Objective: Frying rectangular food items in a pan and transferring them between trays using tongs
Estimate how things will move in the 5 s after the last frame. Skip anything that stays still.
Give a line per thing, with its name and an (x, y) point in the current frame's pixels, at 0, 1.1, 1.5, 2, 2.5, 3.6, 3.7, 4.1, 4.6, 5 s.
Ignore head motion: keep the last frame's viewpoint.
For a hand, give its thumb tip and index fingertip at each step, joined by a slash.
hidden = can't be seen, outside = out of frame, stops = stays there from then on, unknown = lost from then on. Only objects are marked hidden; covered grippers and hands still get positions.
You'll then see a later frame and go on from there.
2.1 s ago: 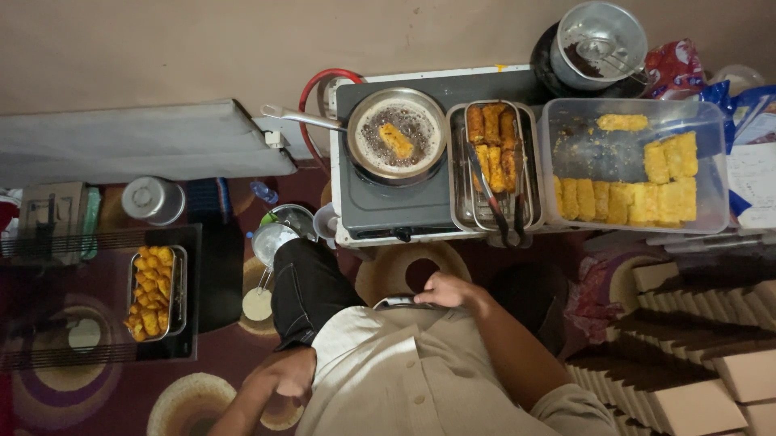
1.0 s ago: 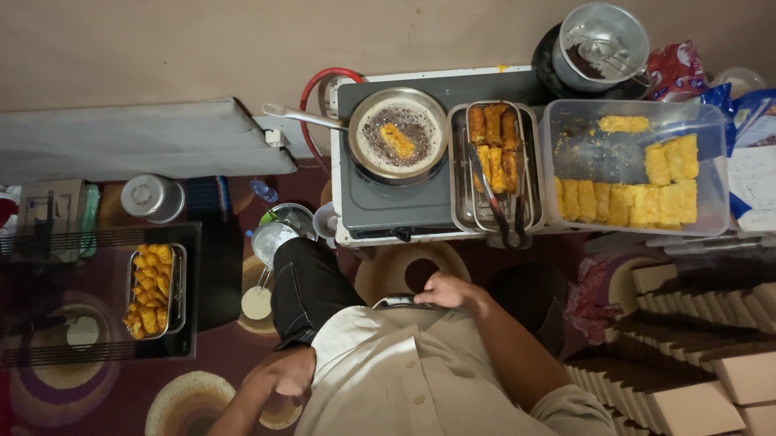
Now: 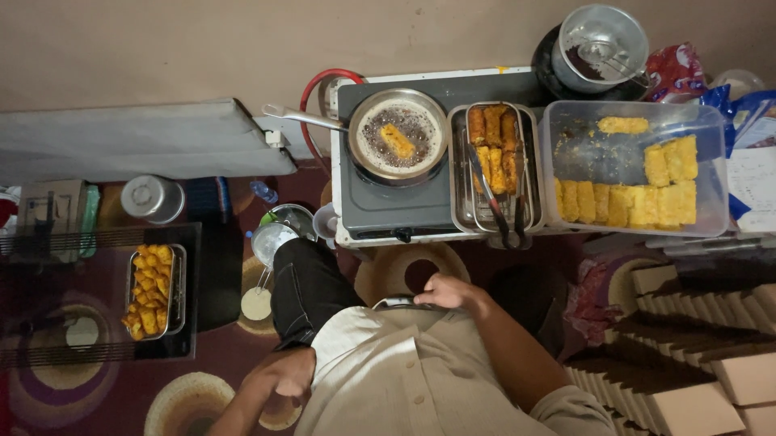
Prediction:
metal tongs with black handles: (503, 205) (503, 205) (503, 205) (500, 195) (508, 190) (431, 149) stops
left hand: (302, 409)/(297, 386) (302, 407)/(298, 384) (303, 406)/(293, 390) (300, 407)/(295, 387) (304, 375)/(305, 381) (296, 417)/(291, 390) (296, 413)/(294, 389) (299, 411)/(299, 386) (307, 400)/(298, 384) (308, 388)/(301, 378)
right hand: (414, 300)/(437, 304) (414, 300)/(436, 305) (414, 300)/(438, 301) (484, 231)/(493, 221) (498, 217)/(532, 192) (447, 183)/(450, 150) (453, 179)/(453, 151) (446, 176)/(448, 146) (445, 175)/(452, 138) (441, 169)/(447, 138)

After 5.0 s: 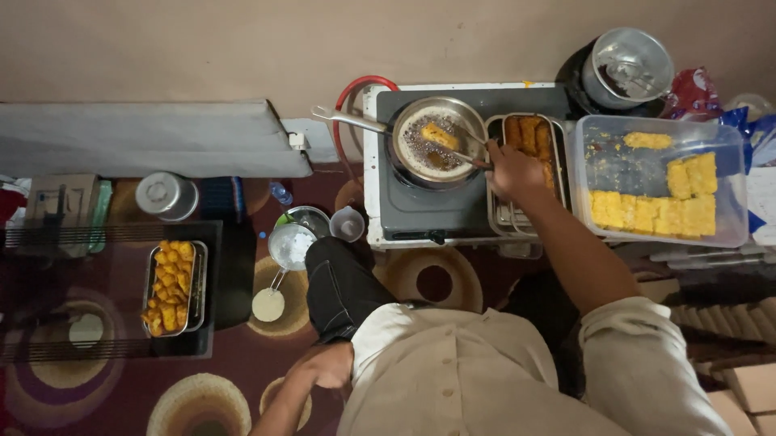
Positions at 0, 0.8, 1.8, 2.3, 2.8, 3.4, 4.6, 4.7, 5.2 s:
metal tongs with black handles: (466, 149) (464, 143) (477, 146) (476, 144) (470, 146) (470, 153) (539, 207) stops
left hand: (342, 384)/(337, 373) (350, 404)/(342, 377) (340, 386)/(336, 373) (346, 406)/(339, 382) (344, 398)/(339, 379) (351, 392)/(345, 373) (307, 402)/(292, 428) (288, 378)/(277, 396) (336, 359)/(331, 358)
right hand: (485, 171)/(491, 142) (484, 168)/(489, 141) (494, 171)/(496, 155) (497, 171)/(503, 158) (487, 173)/(496, 157) (490, 180)/(495, 168) (532, 235)/(558, 215) (526, 238)/(549, 216) (453, 313)/(455, 291)

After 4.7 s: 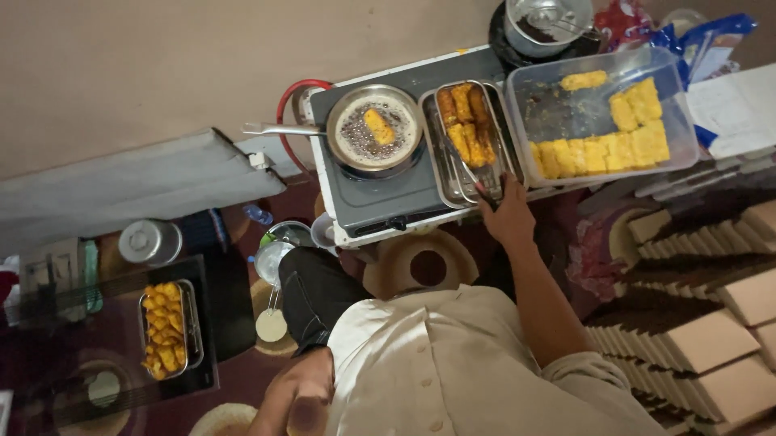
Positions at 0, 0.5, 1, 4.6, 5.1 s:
left hand: (257, 392)/(250, 411) (330, 363)/(325, 362) (336, 401)/(327, 382) unknown
right hand: (473, 205)/(493, 178) (415, 294)/(419, 272) (411, 291)/(410, 280) stops

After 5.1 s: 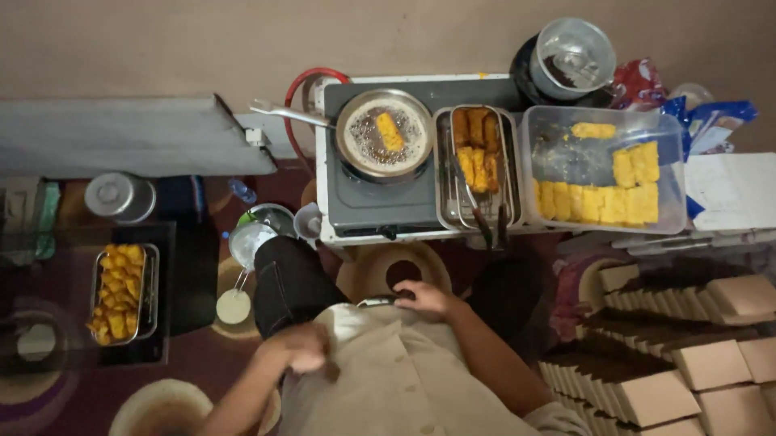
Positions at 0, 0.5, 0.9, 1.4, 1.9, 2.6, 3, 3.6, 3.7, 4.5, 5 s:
left hand: (336, 376)/(308, 371) (328, 331)/(302, 366) (326, 320)/(306, 365) stops

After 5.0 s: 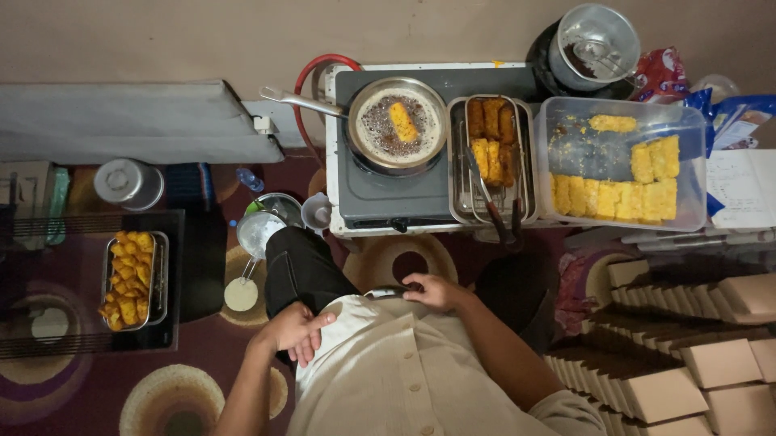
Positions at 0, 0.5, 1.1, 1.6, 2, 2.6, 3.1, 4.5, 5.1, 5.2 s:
right hand: (405, 296)/(402, 283) (404, 296)/(403, 283) (404, 296)/(402, 284) (403, 297)/(403, 284) (404, 296)/(403, 284) (404, 296)/(403, 284) (404, 297)/(402, 283) (404, 297)/(402, 284) (404, 296)/(400, 283) (412, 276)/(403, 267)

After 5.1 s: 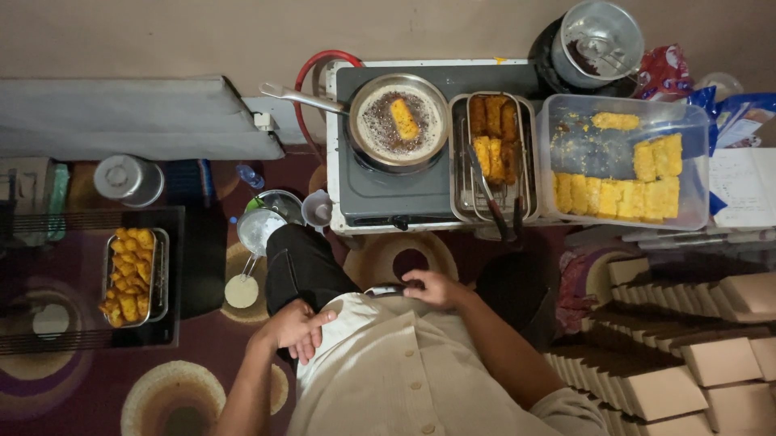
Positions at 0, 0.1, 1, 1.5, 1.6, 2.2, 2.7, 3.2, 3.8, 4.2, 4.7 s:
metal tongs with black handles: (501, 199) (501, 199) (518, 170) (432, 137) (425, 138) (421, 129) (417, 132) (413, 130) (433, 119) (428, 125) (419, 118)
left hand: (337, 311)/(317, 349) (338, 312)/(318, 350) (313, 314)/(304, 310) (310, 251)/(257, 237) (313, 235)/(258, 227) (307, 225)/(264, 221) stops
right hand: (405, 293)/(402, 280) (413, 273)/(405, 264) (510, 206)/(537, 184) (443, 175)/(460, 151) (438, 174)/(454, 151) (434, 158)/(444, 133) (433, 159)/(445, 138) (426, 163)/(435, 141) (442, 144)/(457, 122) (439, 148)/(446, 130) (431, 140)/(435, 121)

